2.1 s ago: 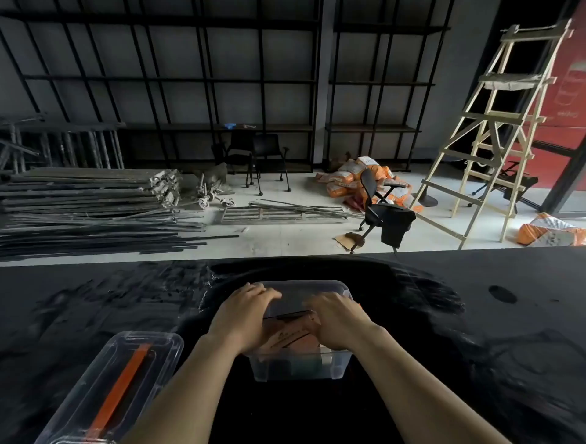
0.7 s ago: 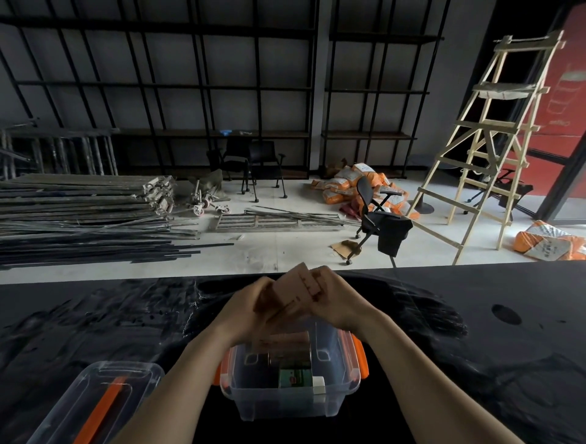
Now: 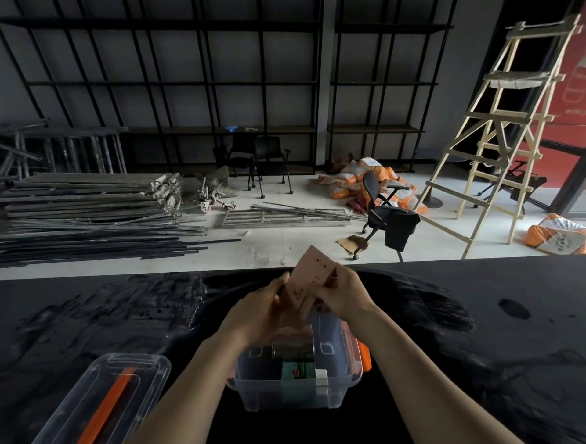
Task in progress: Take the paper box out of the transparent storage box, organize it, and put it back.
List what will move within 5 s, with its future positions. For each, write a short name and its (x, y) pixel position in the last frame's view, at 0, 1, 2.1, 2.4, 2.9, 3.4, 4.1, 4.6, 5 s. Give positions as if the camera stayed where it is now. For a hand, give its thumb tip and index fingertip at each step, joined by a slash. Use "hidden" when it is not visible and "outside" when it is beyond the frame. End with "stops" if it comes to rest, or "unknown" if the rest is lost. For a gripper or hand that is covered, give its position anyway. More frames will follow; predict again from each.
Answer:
flat brown paper boxes: (308, 279) (327, 291) (294, 266) (297, 263) (274, 266) (285, 274) (299, 273) (298, 274) (330, 303)
dark shiny cylindrical roll: (292, 348) (292, 348) (292, 348) (292, 348) (292, 348) (292, 348) (292, 348) (292, 348) (314, 348)
left hand: (287, 308)/(292, 271) (274, 289)/(271, 287) (283, 283)/(287, 257) (273, 276)/(272, 265) (263, 264)/(253, 249) (269, 266)/(268, 255) (290, 304)/(284, 258) (303, 301)/(281, 272) (311, 356)/(321, 341)
right hand: (310, 290)/(313, 278) (331, 283)/(343, 271) (285, 267)/(291, 259) (300, 250)/(322, 227) (285, 266)/(290, 257) (287, 279)/(294, 269) (291, 294)/(280, 284) (299, 286)/(296, 272) (331, 289)/(330, 277)

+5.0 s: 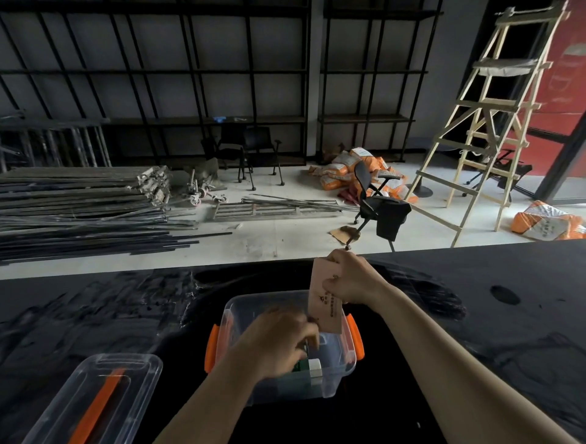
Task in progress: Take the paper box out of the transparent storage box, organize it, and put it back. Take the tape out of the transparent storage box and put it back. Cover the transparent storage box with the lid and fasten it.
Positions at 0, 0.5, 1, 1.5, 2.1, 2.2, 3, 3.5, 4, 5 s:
flat brown paper boxes: (325, 297) (322, 313) (308, 350) (307, 371) (312, 369) (312, 370) (310, 364) (310, 358) stops
transparent lid with orange handle: (97, 405) (97, 405) (97, 405) (97, 405) (97, 405) (97, 405) (97, 405) (97, 405) (97, 405) outside
dark shiny cylindrical roll: (309, 342) hidden hidden hidden (287, 346) (286, 346) (258, 330) stops
green bottle with white cap: (300, 371) (277, 375) (266, 366) (266, 366) (266, 366) (266, 366) (266, 366) (251, 365) (251, 370) (257, 371)
left hand: (307, 351)/(316, 335) (297, 370)/(300, 371) (292, 317)/(298, 301) (292, 336)/(295, 322) (279, 339)/(297, 326) (273, 337)/(294, 321) (241, 338)/(239, 321) (240, 309)/(246, 299) (227, 322)/(236, 307) outside
right hand: (326, 282)/(325, 269) (324, 300)/(317, 279) (303, 330)/(300, 323) (303, 340)/(304, 321) (316, 355)/(311, 347) (313, 362)/(310, 350) (299, 344)/(292, 346) (285, 366)/(288, 362) (258, 371)/(263, 359) (81, 412)/(114, 363)

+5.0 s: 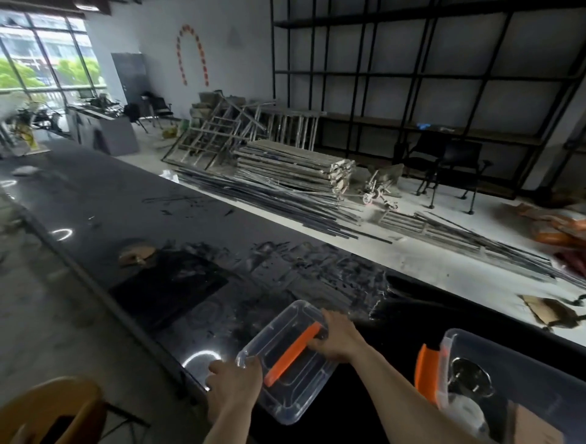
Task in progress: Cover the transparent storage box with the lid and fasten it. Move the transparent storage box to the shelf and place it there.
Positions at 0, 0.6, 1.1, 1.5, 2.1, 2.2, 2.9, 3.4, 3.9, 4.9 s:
flat brown paper boxes: (537, 428) (537, 428) (537, 428) (537, 428) (537, 428) (537, 428) (537, 428) outside outside hidden
transparent storage box with orange latches: (517, 394) (517, 394) (517, 394) (517, 394) outside outside outside outside outside hidden
transparent lid with orange handle: (290, 359) (352, 298) (541, 385) (524, 406) (519, 405) (521, 406) (524, 407) outside outside hidden
dark shiny cylindrical roll: (470, 379) (470, 379) (470, 379) (470, 379) (470, 379) (470, 379) (470, 379) (522, 379) outside hidden
green bottle with white cap: (463, 417) (463, 417) (463, 417) (463, 417) (463, 417) (463, 417) (463, 417) (516, 430) outside hidden
left hand: (245, 356)/(216, 369) (301, 269)/(297, 261) (484, 343)/(472, 317) (466, 356)/(461, 343) (457, 362)/(444, 372) (458, 356)/(450, 368) (459, 346)/(430, 324) (565, 393)/(511, 340) outside unknown
right hand: (303, 342)/(321, 318) (403, 279)/(410, 290) outside outside outside outside outside outside unknown

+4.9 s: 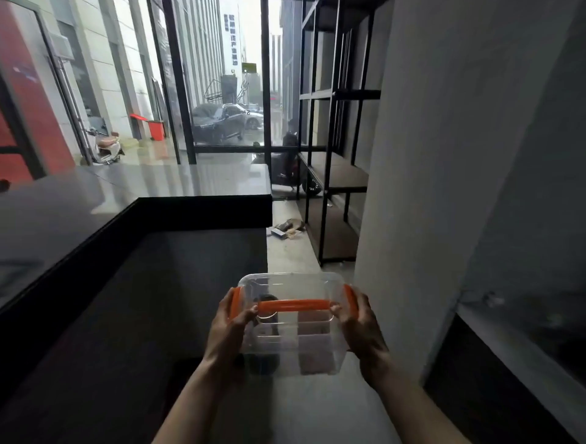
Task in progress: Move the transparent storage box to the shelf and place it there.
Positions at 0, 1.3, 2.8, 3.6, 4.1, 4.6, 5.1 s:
flat brown paper boxes: (316, 346) (334, 222) (289, 159) (310, 147) (327, 154) (329, 168) (327, 174)
transparent storage box with orange latches: (293, 333) (323, 214) (284, 154) (306, 144) (327, 153) (328, 164) (327, 170)
transparent lid with orange handle: (292, 307) (323, 201) (284, 150) (306, 140) (328, 147) (330, 160) (329, 166)
dark shiny cylindrical roll: (266, 309) (308, 206) (277, 153) (303, 142) (329, 149) (332, 162) (330, 168)
green bottle with white cap: (263, 348) (307, 224) (278, 161) (301, 148) (322, 151) (325, 164) (324, 170)
left hand: (263, 304)/(239, 284) (309, 192)/(294, 191) (276, 146)/(270, 148) (301, 135)/(299, 137) (324, 144)/(328, 144) (325, 161)/(331, 161) (324, 166)/(329, 165)
right hand: (333, 299)/(348, 282) (344, 200)/(354, 195) (292, 147)/(297, 146) (314, 139)/(319, 139) (331, 146)/(337, 147) (331, 157)/(338, 159) (331, 165)/(337, 168)

